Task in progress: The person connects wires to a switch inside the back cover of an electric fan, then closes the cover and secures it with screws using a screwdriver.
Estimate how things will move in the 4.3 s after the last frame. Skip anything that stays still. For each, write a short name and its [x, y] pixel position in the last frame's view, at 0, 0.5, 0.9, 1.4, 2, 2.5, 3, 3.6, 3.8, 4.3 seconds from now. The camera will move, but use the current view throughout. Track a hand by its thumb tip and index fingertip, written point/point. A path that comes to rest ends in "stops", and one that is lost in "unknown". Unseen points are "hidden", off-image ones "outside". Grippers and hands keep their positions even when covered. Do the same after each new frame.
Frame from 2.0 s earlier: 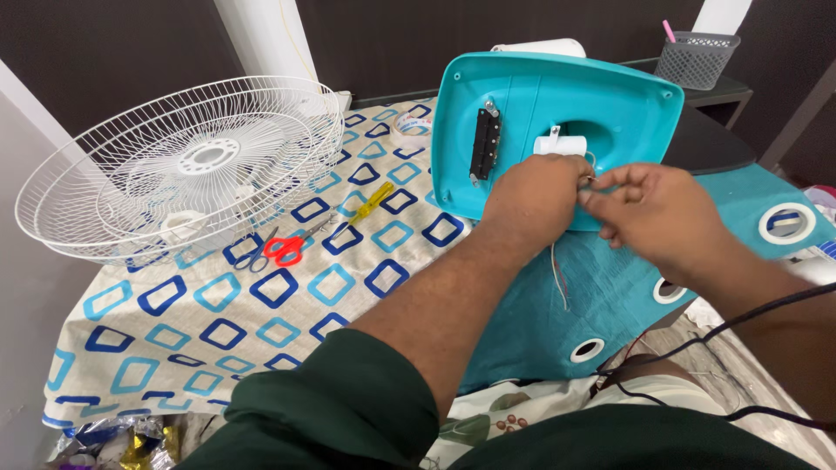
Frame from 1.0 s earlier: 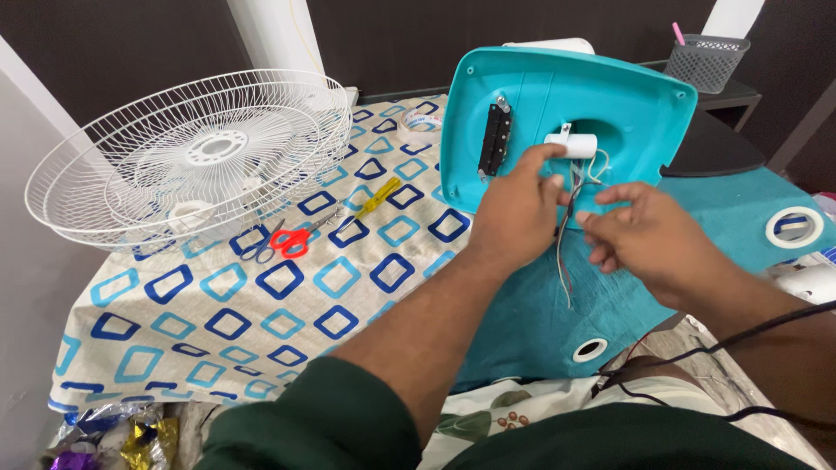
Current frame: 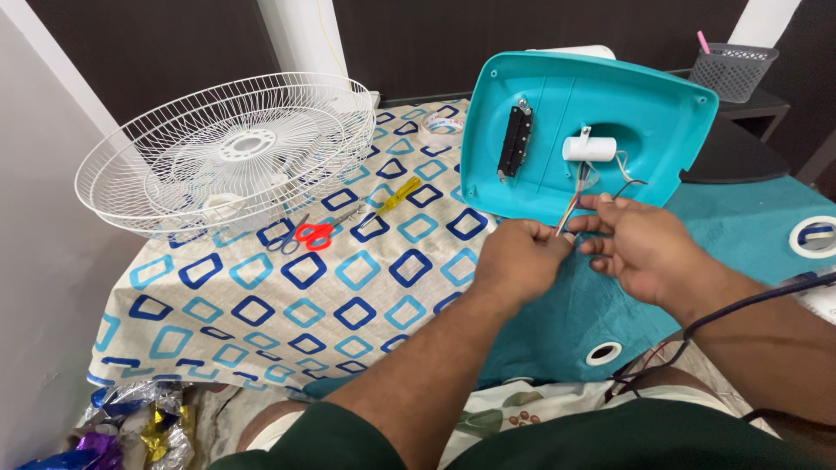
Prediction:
red wire: [567, 215] [548, 215] [536, 202] [509, 192] [530, 205] [546, 214] [536, 216] [532, 195] [532, 193] [540, 198]
white wire: [571, 210] [552, 214] [538, 199] [509, 191] [532, 148] [533, 175] [534, 201] [546, 209] [548, 222] [556, 229]
left hand: [571, 241]/[560, 257] [534, 247]/[535, 245] [522, 243]/[521, 225] [530, 236]/[521, 181] [497, 202]/[506, 208] [492, 200]/[501, 211] [501, 208]/[516, 216] [528, 236]/[519, 226] [500, 209]/[508, 207] [514, 199]/[527, 201]
right hand: [606, 200]/[579, 206] [599, 202]/[581, 204] [565, 220]/[558, 239] [536, 193]/[517, 172] [549, 163]/[541, 158] [564, 165]/[550, 152] [559, 201]/[554, 186] [574, 188]/[567, 174] [569, 203]/[563, 189] [573, 197]/[558, 177]

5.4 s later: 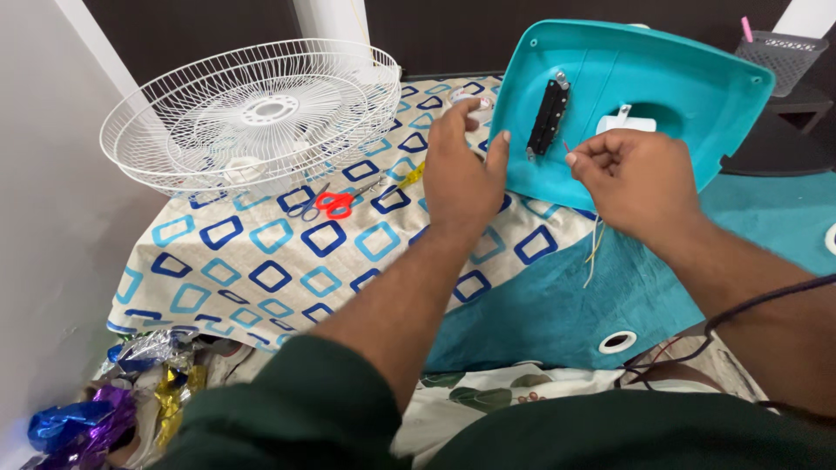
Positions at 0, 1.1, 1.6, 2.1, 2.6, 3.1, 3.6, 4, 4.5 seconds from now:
red wire: [570, 150] [554, 143] [549, 142] [551, 137] [550, 137] [552, 136] [551, 135] [553, 138] [566, 167]
left hand: [504, 139]/[473, 103] [504, 156]/[492, 137] [505, 158]/[491, 141] stops
right hand: [572, 161]/[578, 158] [562, 153]/[567, 160] [548, 156]/[564, 139] [555, 144]/[562, 140] [557, 151]/[567, 141] [556, 145]/[561, 149] [557, 147]/[561, 147] [556, 159]/[566, 136] [603, 224]/[599, 202]

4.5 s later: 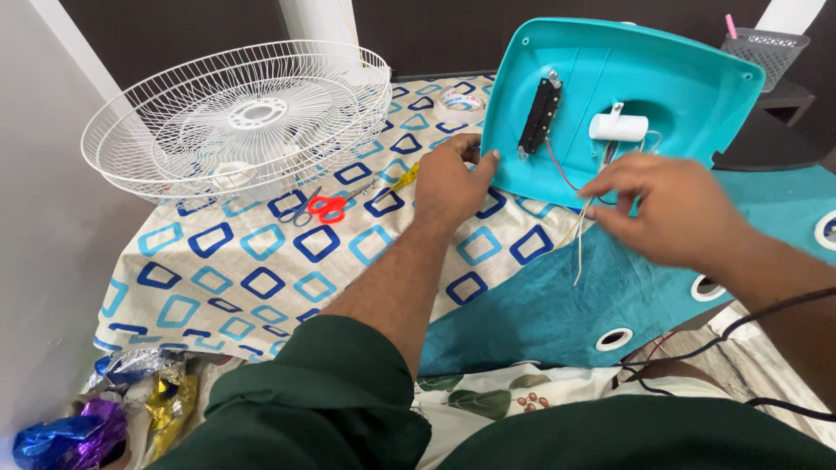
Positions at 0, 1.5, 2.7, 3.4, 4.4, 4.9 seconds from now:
white wire: [580, 238] [546, 127] [554, 166] [555, 168] [544, 205] [551, 186]
left hand: [494, 156]/[485, 143] [497, 136]/[489, 131] [547, 162]/[544, 187] [531, 155]/[523, 171] [534, 162]/[543, 211] [546, 178]/[538, 185]
right hand: [595, 221]/[591, 200] [556, 134]/[561, 125] [562, 178]/[557, 160] [562, 185]/[566, 175] [551, 212]/[552, 197] [556, 194]/[561, 182]

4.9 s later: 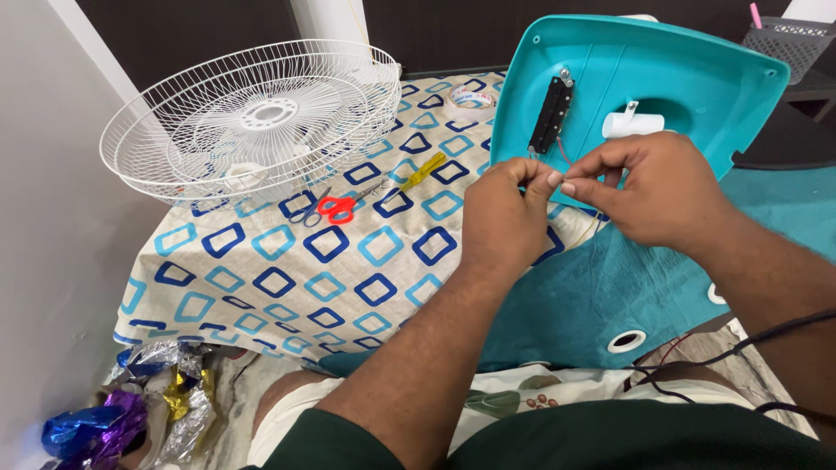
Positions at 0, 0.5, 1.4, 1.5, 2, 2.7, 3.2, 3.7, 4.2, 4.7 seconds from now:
white wire: [562, 181] [555, 199] [563, 194] [561, 195] [558, 188] [587, 177] [572, 174] [569, 175] [568, 171] [568, 167]
left hand: [557, 174]/[549, 182] [547, 181]/[557, 202] [556, 177]/[544, 193] [553, 176]/[543, 195] [548, 159]/[538, 190] [483, 87]/[472, 124] [475, 108]/[472, 142] [477, 111]/[474, 143] stops
right hand: [567, 190]/[573, 178] [564, 202]/[569, 189] [569, 203]/[579, 190] [569, 207]/[573, 193] [566, 199]/[561, 197] [570, 143]/[572, 144] [558, 139]/[567, 144] [557, 139]/[565, 147] [555, 135]/[564, 143] [552, 134]/[570, 128]

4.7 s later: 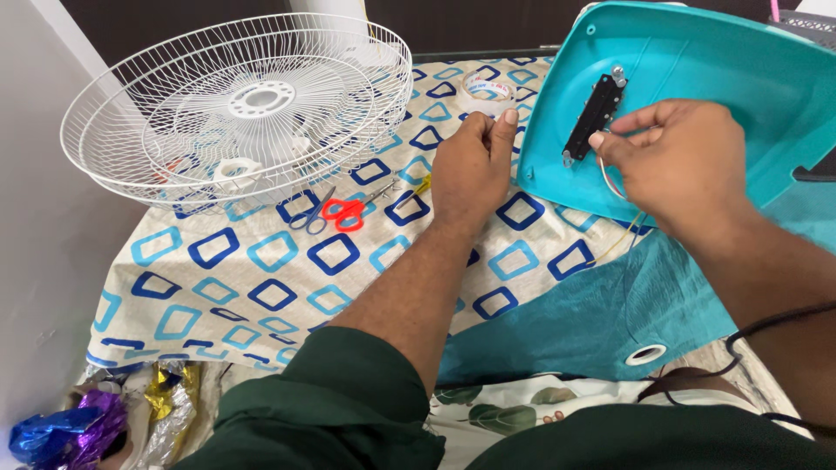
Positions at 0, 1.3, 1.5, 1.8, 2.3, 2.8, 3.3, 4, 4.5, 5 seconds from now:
right hand: [595, 143]/[615, 136] [589, 138]/[606, 120] [590, 138]/[608, 128] [595, 138]/[611, 127] [592, 145]/[609, 122] [594, 137]/[611, 122] [602, 142]/[634, 111] [593, 141]/[605, 129] [591, 140]/[604, 114] [589, 149]/[609, 127]

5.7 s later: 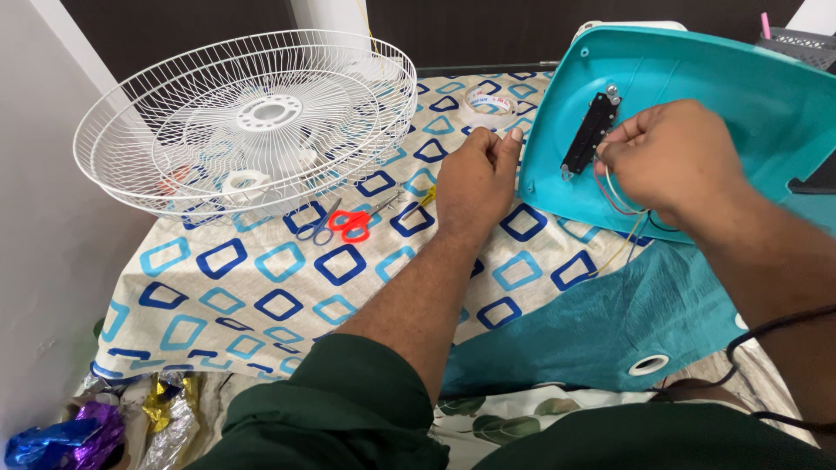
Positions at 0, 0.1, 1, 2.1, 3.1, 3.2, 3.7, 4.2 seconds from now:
white wire: [614, 193] [617, 195] [613, 193] [615, 164] [619, 186] stops
left hand: [518, 133]/[505, 166] [519, 133]/[505, 166] [518, 133]/[505, 166] [518, 132]/[504, 165] [520, 134]/[505, 164] [522, 133]/[503, 165] [552, 136]/[529, 156] [626, 267]/[619, 252]
right hand: [605, 152]/[606, 163] [605, 154]/[607, 164] [608, 157]/[625, 140] [609, 154]/[618, 151] [641, 153]/[661, 138] [660, 159]/[678, 146] [661, 285]/[663, 263] [640, 299]/[638, 283]

